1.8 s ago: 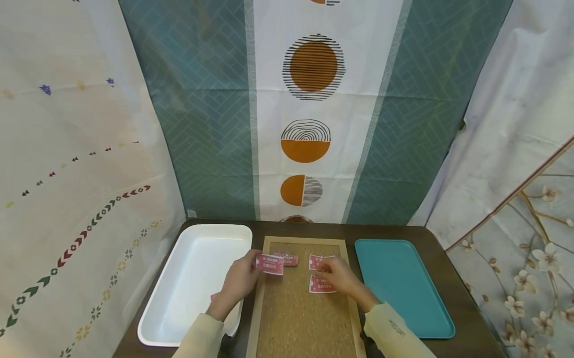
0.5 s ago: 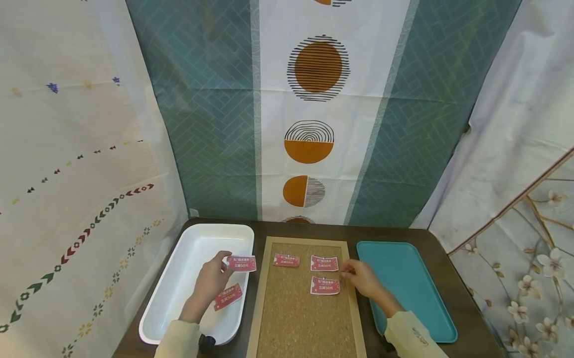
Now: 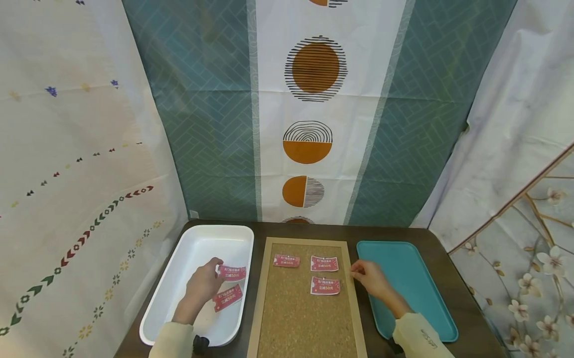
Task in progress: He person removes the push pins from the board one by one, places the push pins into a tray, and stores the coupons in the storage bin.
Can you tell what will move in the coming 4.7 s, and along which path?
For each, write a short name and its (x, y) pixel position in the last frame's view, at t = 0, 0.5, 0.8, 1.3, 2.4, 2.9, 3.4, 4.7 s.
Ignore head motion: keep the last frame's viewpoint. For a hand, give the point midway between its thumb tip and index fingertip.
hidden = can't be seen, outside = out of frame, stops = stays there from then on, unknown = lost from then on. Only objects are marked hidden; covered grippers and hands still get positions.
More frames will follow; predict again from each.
pink coupon: (231, 272) (227, 283) (228, 291) stops
small push pin: (352, 272) (363, 275) (369, 276) (373, 284) hidden hidden hidden (372, 284)
left hand: (219, 273) (216, 280) (216, 285) (217, 283) (245, 258) (260, 253) (269, 256) (278, 260)
right hand: (349, 273) (362, 277) (367, 279) (371, 284) (352, 273) (332, 268) (321, 265) (303, 263)

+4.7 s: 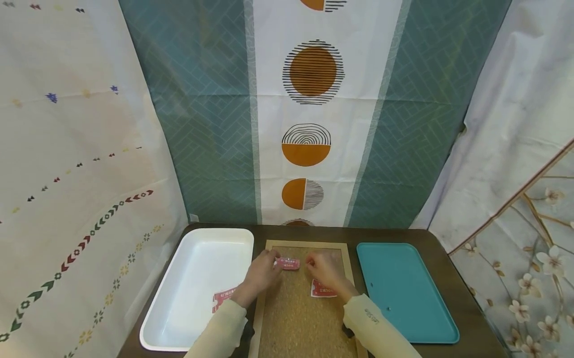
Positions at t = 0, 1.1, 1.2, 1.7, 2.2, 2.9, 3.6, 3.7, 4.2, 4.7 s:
right hand: (303, 266) (291, 261) (290, 261) stops

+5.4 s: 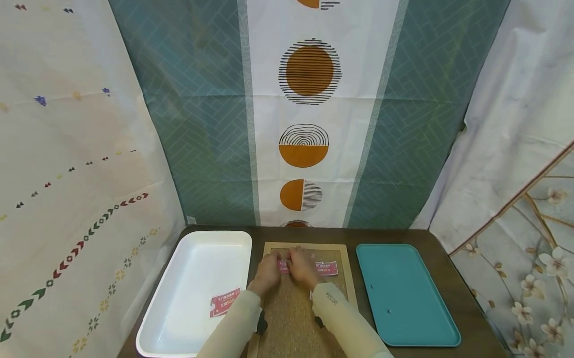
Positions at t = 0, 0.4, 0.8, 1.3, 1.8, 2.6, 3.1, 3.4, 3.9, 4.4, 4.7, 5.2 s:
pink coupon: (283, 266) (283, 267) (281, 267) (281, 265) (283, 264) (279, 259) (274, 254) (270, 252) (268, 249) (265, 249) (262, 253) (251, 260)
small push pin: hidden hidden hidden (291, 260) (295, 263) (309, 264) (316, 265) (322, 264) (328, 263) (333, 263) (339, 266) (347, 268)
left hand: (276, 265) (276, 264) (274, 264) (273, 260) (275, 259) (273, 253) (267, 247) (263, 246) (260, 243) (256, 244) (254, 247) (243, 254)
right hand: (284, 261) (284, 260) (283, 260) (286, 260) (292, 265) (306, 265) (313, 264) (317, 264) (324, 265) (332, 266) (336, 268) (344, 269)

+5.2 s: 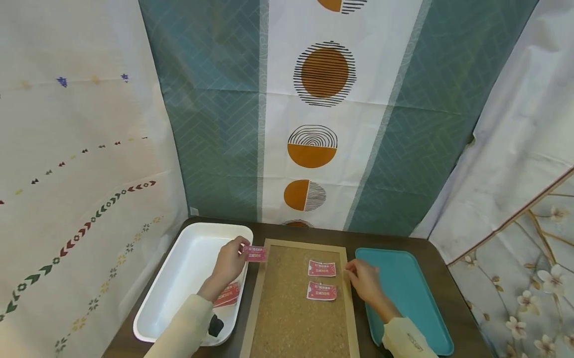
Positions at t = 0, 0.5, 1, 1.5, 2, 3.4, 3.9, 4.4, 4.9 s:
pink coupon: (255, 255) (242, 259) (234, 265) (229, 273) (233, 282) (234, 290) stops
small push pin: (346, 270) (355, 273) (367, 279) (372, 287) (374, 290) hidden hidden hidden hidden
left hand: (245, 249) (233, 255) (224, 262) (216, 271) (215, 280) (229, 265) (248, 264) (259, 267) (269, 271)
right hand: (343, 271) (353, 274) (365, 279) (371, 287) (372, 291) (362, 281) (351, 279) (341, 278) (333, 279)

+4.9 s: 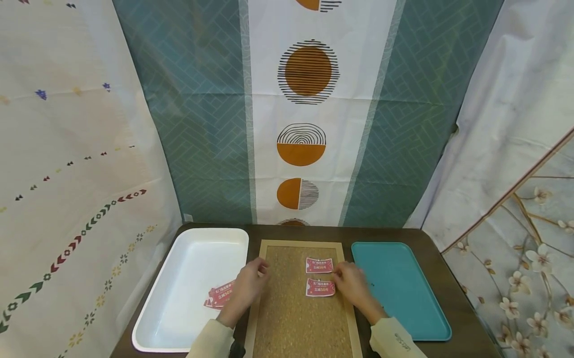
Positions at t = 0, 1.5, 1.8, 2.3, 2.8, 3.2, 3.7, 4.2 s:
left hand: (265, 271) (298, 280) (302, 281) (308, 285) stops
right hand: (330, 276) (317, 280) stops

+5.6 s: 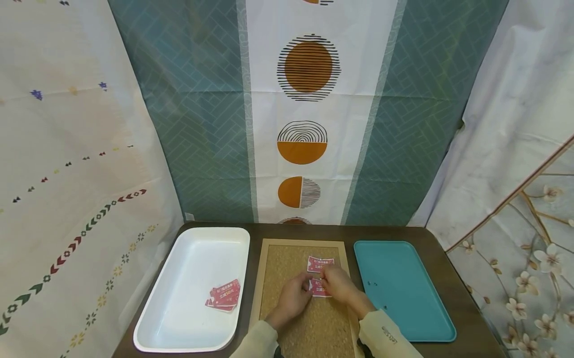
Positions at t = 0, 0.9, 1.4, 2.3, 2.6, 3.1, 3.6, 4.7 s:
pink coupon: (319, 287) (319, 287) (318, 287) (311, 281) (306, 283) (296, 275) (287, 271) (271, 267)
small push pin: (322, 279) hidden hidden (332, 279) (337, 280) (343, 280) (348, 284) (360, 287)
left hand: (311, 285) (309, 284) (309, 284) (299, 276) (293, 277) (284, 271) (274, 266) (258, 265)
right hand: (320, 281) (318, 281) (318, 280) (330, 281) (334, 281) (341, 282) (346, 285) (358, 289)

